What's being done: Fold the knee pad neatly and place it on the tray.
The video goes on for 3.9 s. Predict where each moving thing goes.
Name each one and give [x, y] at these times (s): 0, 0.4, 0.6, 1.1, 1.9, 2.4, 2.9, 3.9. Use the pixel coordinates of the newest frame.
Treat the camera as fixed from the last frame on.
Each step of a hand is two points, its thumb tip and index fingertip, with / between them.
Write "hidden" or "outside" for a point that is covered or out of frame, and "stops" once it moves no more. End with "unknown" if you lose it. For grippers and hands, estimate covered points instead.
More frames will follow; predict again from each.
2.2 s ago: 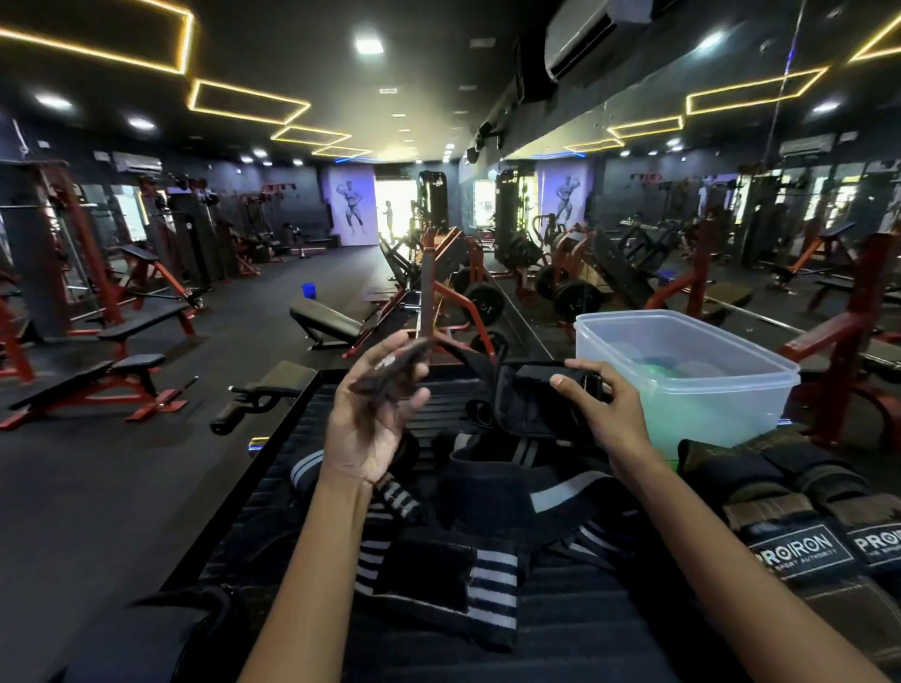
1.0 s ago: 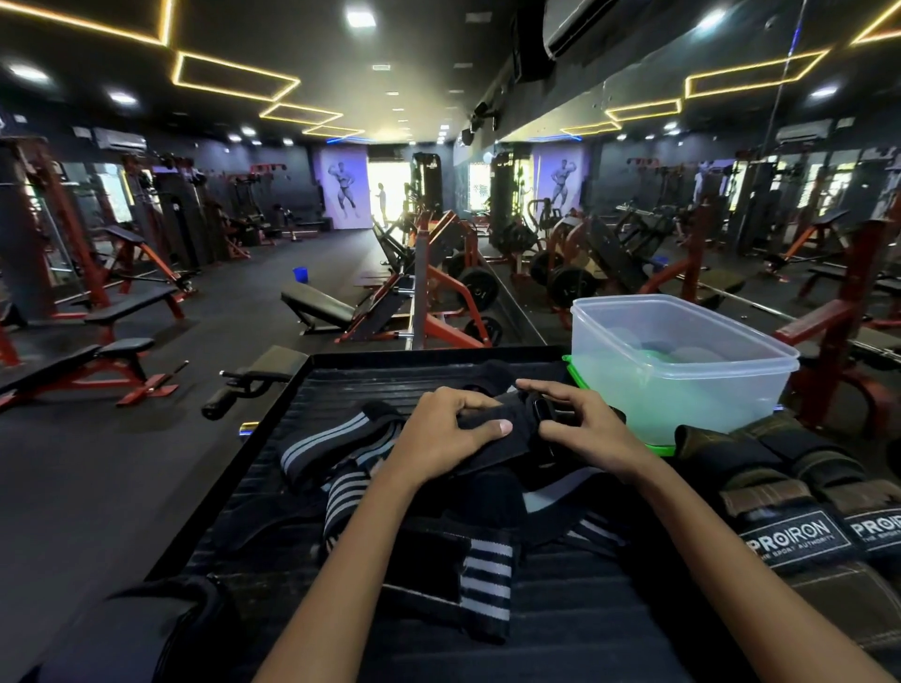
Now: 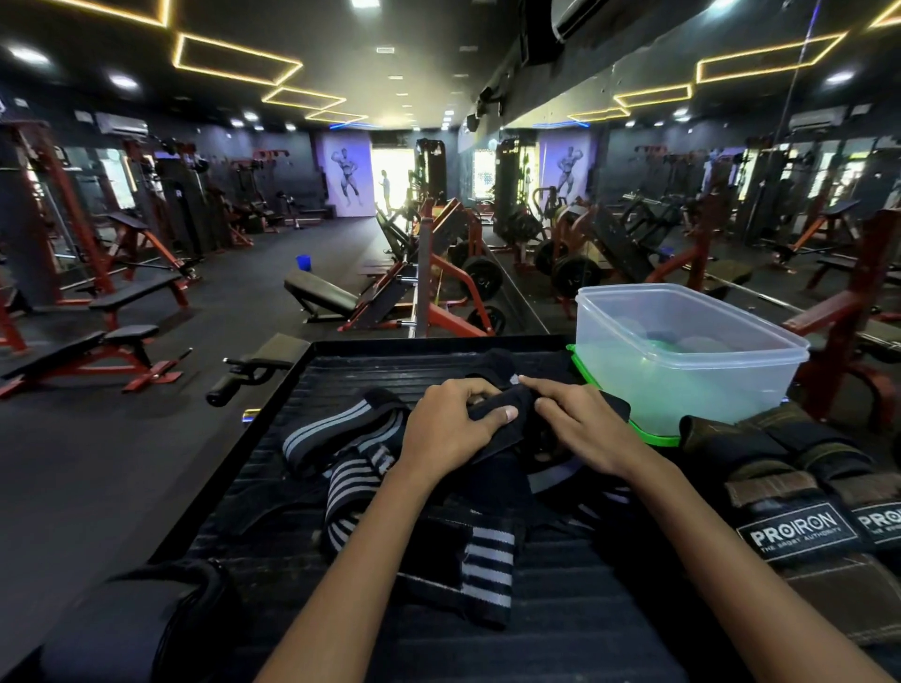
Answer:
black knee pad with red and white logo: [518, 420] [519, 422] [519, 424] [525, 412] [528, 426] [531, 431] [542, 414] [519, 392]
left hand: [514, 406]/[505, 403] [514, 415]/[503, 399] [515, 417]/[506, 393] [503, 384]/[495, 389] [500, 417]/[491, 419] [512, 403]/[499, 391] [499, 359]/[490, 417] [476, 373]/[468, 374]
right hand: [534, 395]/[511, 374] [533, 396]/[535, 403] [533, 404]/[534, 399] [557, 387]/[532, 388] [559, 374]/[571, 386] [531, 417]/[523, 420] [542, 382]/[529, 381] [527, 371]/[515, 366]

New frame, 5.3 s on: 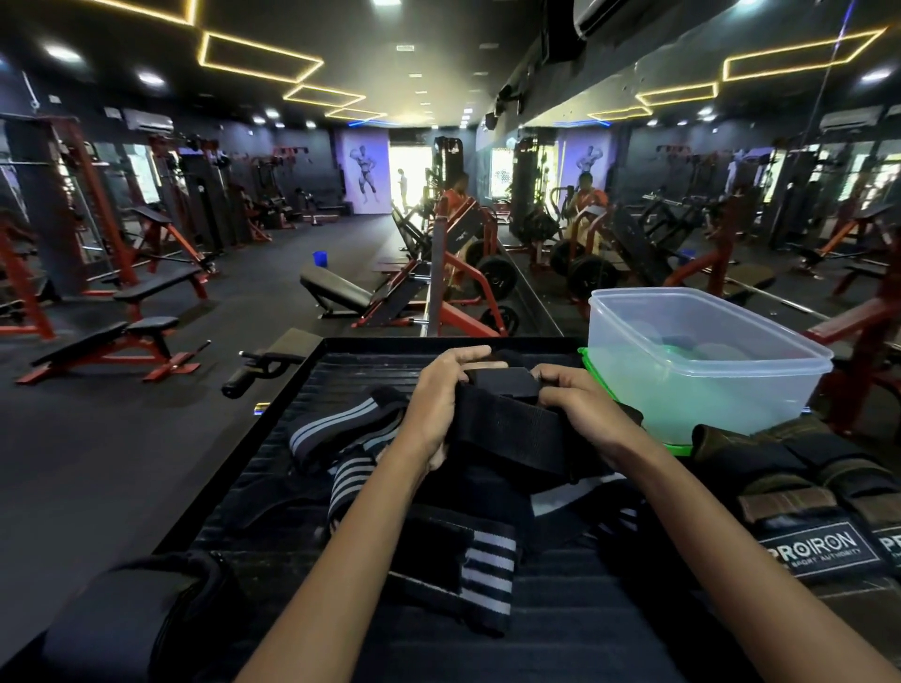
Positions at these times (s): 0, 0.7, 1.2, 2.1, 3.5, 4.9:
black knee pad with red and white logo: [514, 420] [510, 412] [523, 380] [552, 407] [544, 437] [455, 404]
left hand: [464, 371]/[495, 356] [478, 361]/[504, 372] [521, 384]/[502, 344] [528, 420]/[529, 362] [556, 489]/[538, 395] [423, 435]/[402, 378]
right hand: [533, 402]/[519, 404] [507, 425]/[520, 359] [531, 349]/[503, 364] [593, 338]/[611, 351] [545, 417]/[552, 384] [462, 402]/[459, 361]

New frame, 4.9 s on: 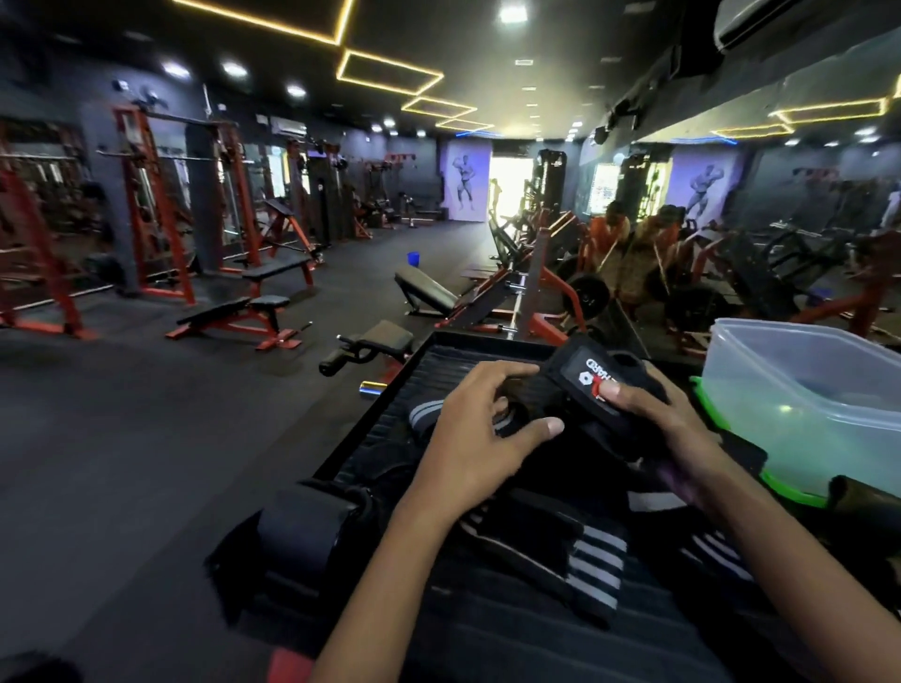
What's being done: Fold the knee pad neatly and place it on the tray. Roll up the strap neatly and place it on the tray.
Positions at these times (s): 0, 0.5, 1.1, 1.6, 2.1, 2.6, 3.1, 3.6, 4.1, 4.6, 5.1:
black knee pad with red and white logo: [591, 401] [440, 502] [385, 560] [383, 560] [381, 566] [408, 567] stops
black padded knee pad: [307, 535] [329, 507] [334, 520] [334, 518] [331, 517] [294, 523] stops
black wrap with several grey stripes: [528, 535] [528, 535] [528, 535] [528, 535] [528, 535] [521, 484] [554, 440] [571, 448] [551, 437] [513, 419] [511, 426]
black wrap with several grey stripes: [721, 552] [721, 552] [721, 552] [721, 552] [721, 552] [721, 552] [721, 552] [719, 528] [689, 487] stops
black strap with one grey stripe: [655, 501] [655, 501] [655, 501] [655, 501] [655, 501] [655, 501] [655, 501] [637, 441] [605, 425] [604, 435] [581, 417]
black strap with one grey stripe: [732, 451] [732, 451] [732, 451] [732, 451] [732, 451] [732, 451] [732, 451] [732, 451] [713, 420] [691, 417] [686, 424]
left hand: [559, 423]/[543, 370] [366, 530]/[362, 456] [312, 527]/[336, 485] [315, 523]/[342, 488] [327, 530]/[346, 484] [498, 516]/[499, 474] [474, 480]/[484, 404] [544, 463]/[544, 401] [653, 500]/[667, 446] [563, 471]/[576, 412] [605, 475]/[640, 437]
right hand: [603, 400]/[592, 364] [430, 543]/[445, 437] [355, 627]/[380, 496] [337, 632]/[376, 487] [405, 567]/[415, 466] [531, 531]/[505, 513] [579, 498]/[574, 476] [653, 424]/[688, 407] [683, 453]/[711, 452] [689, 470]/[706, 440] [696, 446]/[697, 440]

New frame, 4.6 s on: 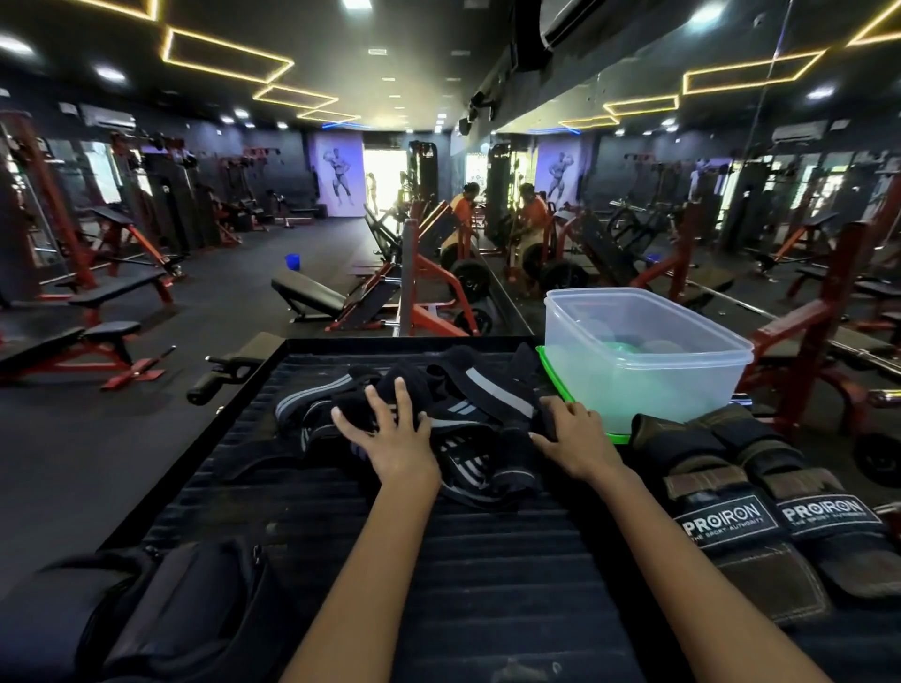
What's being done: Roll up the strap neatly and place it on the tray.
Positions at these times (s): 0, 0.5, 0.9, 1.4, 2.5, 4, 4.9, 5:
black wrap with several grey stripes: [352, 423] [343, 432] [329, 428] [306, 430] [297, 458] stops
black strap with one grey stripe: [448, 420] [427, 406] [479, 438] [468, 413] [489, 413] [473, 400] [483, 393] [489, 391]
black strap with one grey stripe: [500, 390] [485, 400] [438, 379] stops
left hand: [415, 463]/[423, 402] [451, 458]/[480, 415] [451, 448]/[449, 402] [417, 436]/[408, 371] [464, 421]/[477, 399] [424, 393]/[437, 382] [458, 426]/[466, 377] [461, 427]/[478, 381]
right hand: [528, 435]/[542, 404] [529, 412]/[529, 407] [496, 464]/[469, 433] [516, 425]/[497, 407] [503, 429]/[507, 408] [494, 415]/[471, 390] [517, 385]/[510, 379] [527, 380]/[520, 374]

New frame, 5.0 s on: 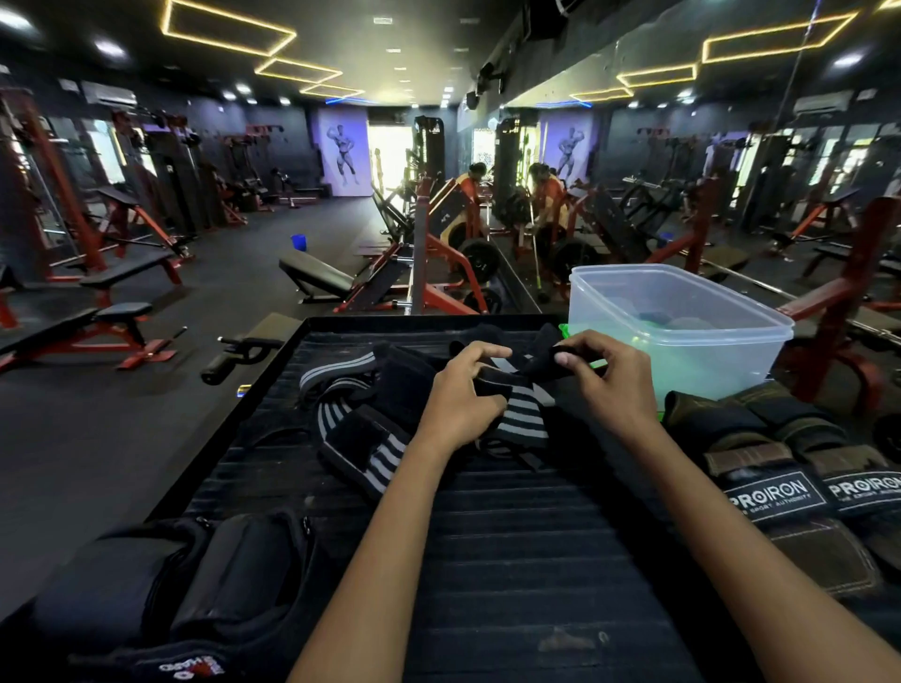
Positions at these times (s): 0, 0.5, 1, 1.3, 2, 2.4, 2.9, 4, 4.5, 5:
black strap with one grey stripe: [514, 369] [548, 368] [525, 341] [535, 382] [490, 416] [510, 429] [546, 423] [564, 366] [516, 382] [506, 370]
left hand: [496, 404]/[514, 357] [514, 362]/[507, 366] [458, 363]/[420, 354] [457, 320]/[431, 365] [486, 354]/[496, 348] [532, 411]/[556, 359] [526, 473]/[563, 400] [484, 314]/[486, 260] [474, 353]/[479, 358] [478, 366]/[491, 351]
right hand: [562, 356]/[556, 350] [630, 332]/[629, 333] [641, 307]/[645, 311] [596, 330]/[590, 324] [539, 334]/[541, 330] [559, 323]/[526, 332] [591, 332]/[579, 335] [611, 362]/[605, 360] [556, 376]/[561, 371] [510, 401]/[513, 398]

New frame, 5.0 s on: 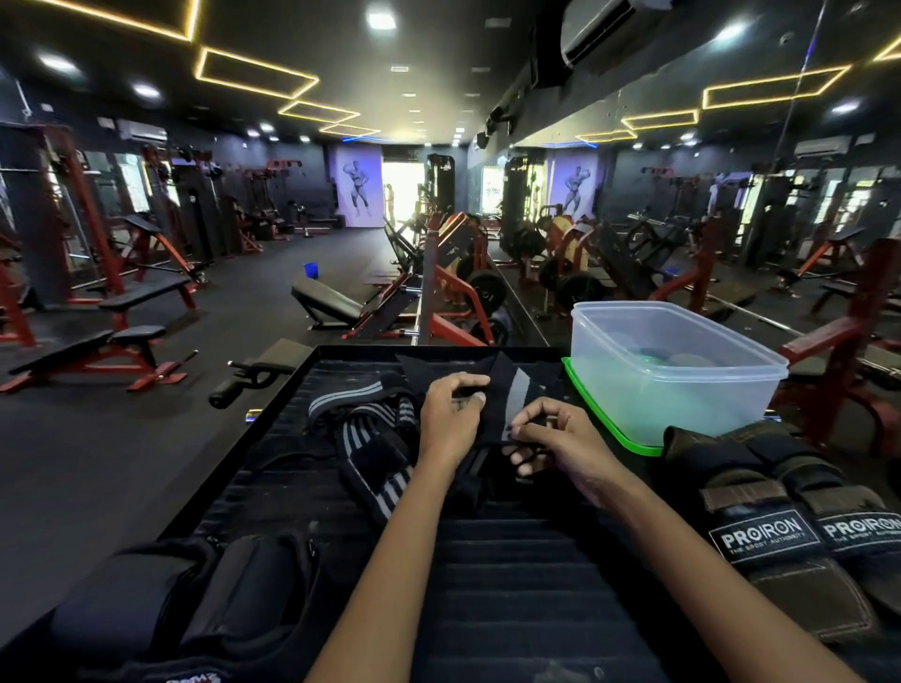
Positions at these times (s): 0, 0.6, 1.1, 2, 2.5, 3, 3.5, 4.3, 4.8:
black strap with one grey stripe: [507, 401] [521, 390] [516, 409] [516, 421] [523, 431] [524, 429] stops
left hand: [480, 397]/[493, 383] [487, 409]/[489, 398] [502, 408]/[481, 409] [510, 423]/[484, 384] [516, 437]/[514, 425] [510, 430]/[512, 428] [517, 426]/[522, 414] [499, 416]/[516, 410] [514, 429]/[517, 416]
right hand: [510, 432]/[513, 429] [532, 407]/[532, 410] [533, 412]/[527, 414] [516, 443]/[514, 413] [521, 441]/[513, 417] [520, 446]/[523, 419] [528, 427]/[530, 423] [519, 442]/[526, 422] [526, 434]/[526, 422]

